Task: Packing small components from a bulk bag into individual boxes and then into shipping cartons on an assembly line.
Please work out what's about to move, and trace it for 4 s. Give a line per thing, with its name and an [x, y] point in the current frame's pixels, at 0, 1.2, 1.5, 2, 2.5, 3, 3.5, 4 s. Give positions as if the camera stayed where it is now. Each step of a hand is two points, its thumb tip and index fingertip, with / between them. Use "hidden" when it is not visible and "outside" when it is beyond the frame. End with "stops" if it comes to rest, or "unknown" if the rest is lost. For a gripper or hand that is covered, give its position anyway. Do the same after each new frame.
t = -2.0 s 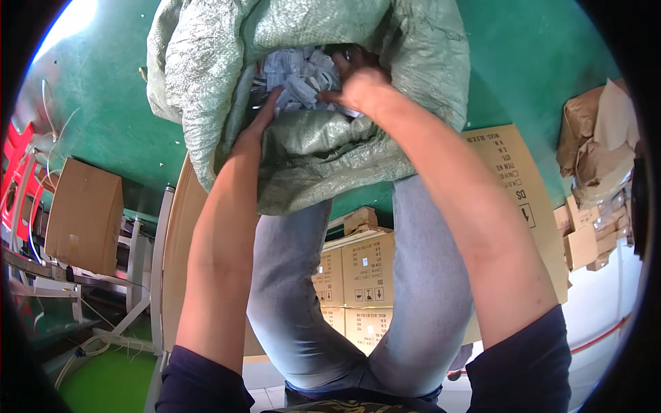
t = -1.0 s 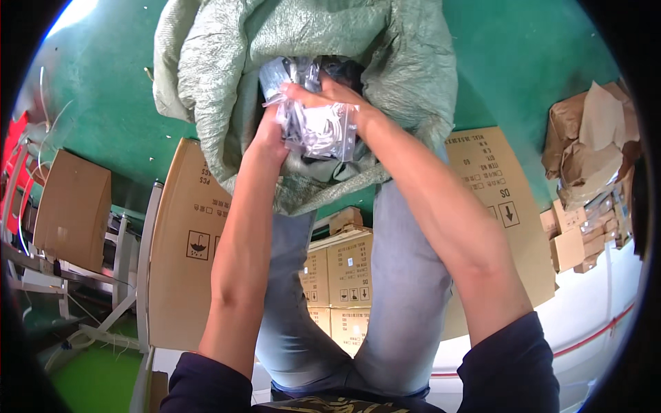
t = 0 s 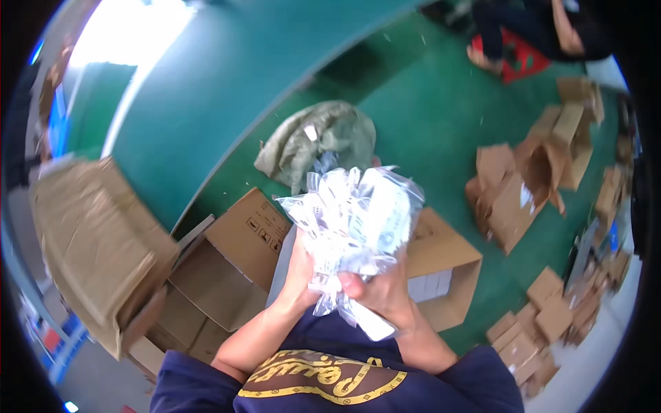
green woven sack: [318, 142] [318, 142] [318, 142] [331, 155] [316, 171] stops
small bagged white cable: [311, 132] [311, 132] [311, 132] [289, 133] [302, 224] hidden hidden hidden
small bagged white cable: hidden [314, 166] [345, 172] [335, 167] [330, 215] [165, 341] hidden hidden
left hand: [337, 237]/[325, 205] [277, 236]/[279, 231] [311, 144]/[308, 140] [297, 136]/[288, 131] [301, 223]/[304, 220] [278, 341]/[276, 327] [258, 367]/[255, 356] [216, 358]/[210, 348]
right hand: [327, 281]/[359, 212] [318, 132]/[312, 134] [336, 175]/[339, 173] [336, 171]/[341, 172] [333, 208]/[329, 208] [178, 343]/[159, 313] [101, 341]/[82, 317] [281, 374]/[288, 358]

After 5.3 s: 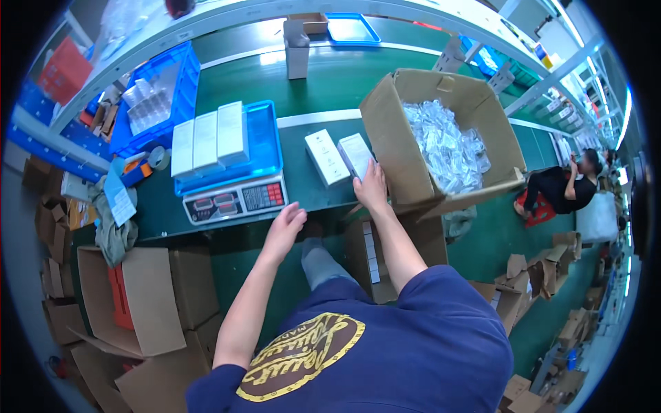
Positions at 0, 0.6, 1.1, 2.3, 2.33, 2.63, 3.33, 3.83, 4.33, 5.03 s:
white product box: [356, 155] [351, 156] [262, 130] [253, 126] stops
white product box: [326, 157] [313, 141] [196, 160] [188, 136] stops
white product box: [296, 52] [296, 52] [296, 52] [296, 52] [296, 52] [254, 80] [356, 85] [281, 169] [276, 186] [288, 218]
small bagged white cable: hidden hidden hidden hidden hidden [450, 162] [438, 79] [228, 132] [257, 168] hidden
left hand: [303, 214]/[295, 204] [326, 155]/[300, 148] [180, 172]/[193, 156] [219, 62]/[233, 64] [232, 63]/[244, 64] [263, 63]/[260, 59] [326, 103]/[304, 56] [259, 203]/[254, 127] [260, 216]/[266, 141] [278, 194]/[271, 172]
right hand: [357, 178]/[373, 160] [358, 157]/[362, 152] [264, 133]/[278, 121] [437, 130]/[441, 125] [440, 148]/[446, 139] [450, 170]/[454, 152] [440, 90]/[452, 76] [259, 133]/[239, 123] [279, 164]/[261, 152] [284, 184]/[288, 159]

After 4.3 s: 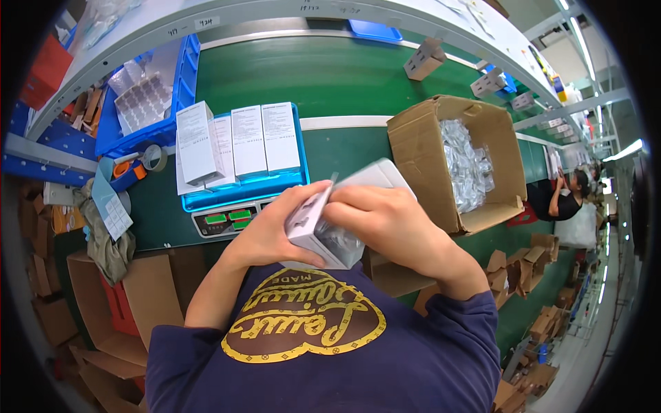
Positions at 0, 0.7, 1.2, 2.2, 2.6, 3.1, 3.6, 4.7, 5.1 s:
white product box: [186, 173] [186, 173] [186, 173] [186, 173] [186, 173] [186, 173] [186, 173] [133, 154] [336, 261]
white product box: [222, 151] [222, 151] [222, 151] [222, 151] [222, 151] [222, 151] [222, 151] [172, 153] [369, 288]
white product box: [249, 140] [249, 140] [249, 140] [249, 140] [249, 140] [249, 140] [249, 140] [219, 159] [390, 309]
white product box: [281, 136] [281, 136] [281, 136] [281, 136] [281, 136] [281, 136] [281, 136] [277, 168] [410, 328]
white product box: [199, 144] [199, 144] [199, 144] [199, 144] [199, 144] [203, 150] [150, 191] [343, 185] [416, 344]
white product box: [328, 227] [325, 256] [322, 257] [337, 251] [358, 199] [355, 174] stops
left hand: [322, 266]/[325, 182] [339, 242]/[322, 210] [339, 242]/[314, 204] [340, 237]/[323, 198] [300, 174]/[276, 142] [184, 139]/[177, 149] [143, 181]/[139, 174] [116, 192]/[111, 165] [329, 292]/[341, 236]
right hand: [356, 224]/[339, 213] [345, 232]/[340, 196] [331, 207]/[317, 195] [348, 233]/[330, 211] [364, 162]/[358, 158] [249, 162]/[256, 133] [249, 156]/[255, 123] [371, 197]/[364, 190] [423, 357]/[423, 344]

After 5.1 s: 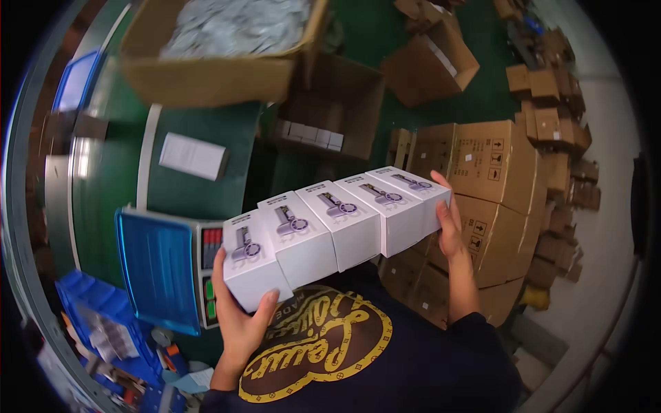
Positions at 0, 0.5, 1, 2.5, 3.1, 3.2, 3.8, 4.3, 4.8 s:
white product box: [251, 260] [299, 109] [278, 101] [283, 121] [285, 121] hidden hidden hidden hidden
white product box: [297, 237] [323, 91] [303, 93] [302, 117] [302, 118] [302, 117] [302, 120] [301, 117] [330, 87]
white product box: [341, 222] [340, 85] [318, 100] [312, 127] [311, 130] [311, 129] [310, 131] [308, 128] [338, 91]
white product box: [384, 210] [361, 78] [340, 100] [327, 130] [326, 134] [325, 134] [324, 143] [333, 124] [347, 97]
white product box: [418, 196] [383, 66] [360, 94] [341, 124] [340, 128] [339, 127] [340, 134] [338, 128] [338, 128]
left hand: [274, 294]/[219, 251] [295, 112]/[277, 111] [265, 103]/[263, 103] [286, 109]/[279, 113] [298, 115]/[291, 114] [301, 112]/[296, 112] [298, 114]/[290, 118] [296, 113]/[291, 113] [284, 100]/[279, 93]
right hand: [442, 198]/[430, 173] [383, 67]/[380, 66] [363, 98]/[366, 99] [341, 126]/[343, 130] [337, 132]/[337, 134] [333, 132]/[333, 133] [325, 130]/[326, 134] [310, 116]/[310, 117] [350, 119]/[357, 112]

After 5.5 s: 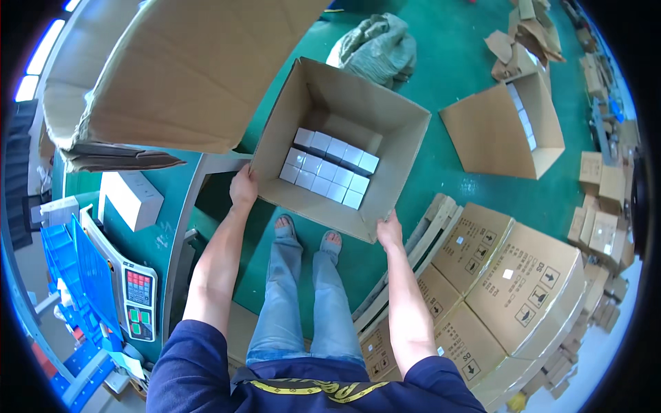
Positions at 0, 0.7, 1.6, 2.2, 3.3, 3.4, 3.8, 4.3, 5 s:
white product box: [58, 212] [58, 212] [58, 212] [47, 247] [69, 353] [76, 355] [62, 352] [61, 349] [69, 337]
open cardboard shipping carton: [339, 150] [240, 201] stops
left hand: [255, 171]/[250, 166] [226, 264]/[226, 257] [65, 234]/[65, 227] [63, 248]/[44, 245] [86, 354]/[63, 329] [86, 351]/[71, 326] [68, 345]/[54, 319] [68, 342]/[50, 307] [73, 331]/[63, 318]
right hand: [381, 218]/[388, 205] [337, 303]/[337, 295] [183, 344]/[179, 312] [197, 57]/[194, 22] [75, 360]/[53, 321] [76, 353]/[62, 321] [46, 325]/[43, 314] [52, 337]/[48, 324] [59, 324]/[54, 299]

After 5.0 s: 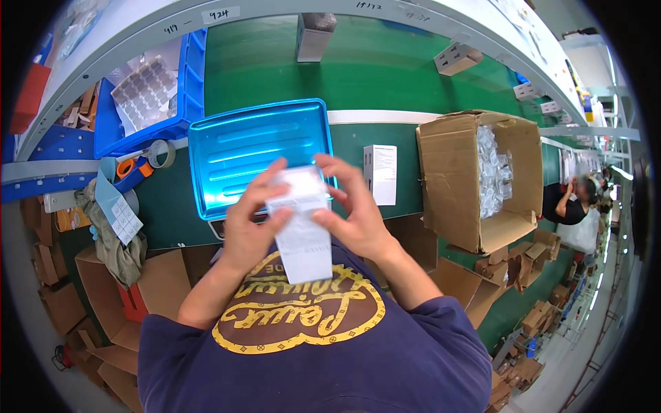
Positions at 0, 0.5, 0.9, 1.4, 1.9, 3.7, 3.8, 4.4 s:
white product box: [380, 174] [357, 151] [250, 155] stops
white product box: [302, 225] [225, 164] [217, 163] stops
white product box: [315, 37] [315, 37] [315, 37] [315, 37] [348, 51] [353, 256] [351, 254] [344, 239]
left hand: [291, 216]/[286, 188] [211, 133]/[210, 126] [208, 133]/[206, 125] [254, 60]/[244, 52] [301, 63]/[310, 31] [327, 248]/[316, 191] [326, 250]/[312, 196] [329, 233]/[317, 157]
right hand: [319, 209]/[319, 173] [346, 155]/[393, 120] [246, 173]/[269, 130] [471, 178]/[478, 157] [473, 173]/[479, 167] [339, 227]/[329, 201] [338, 228]/[326, 202] [348, 195]/[322, 179]

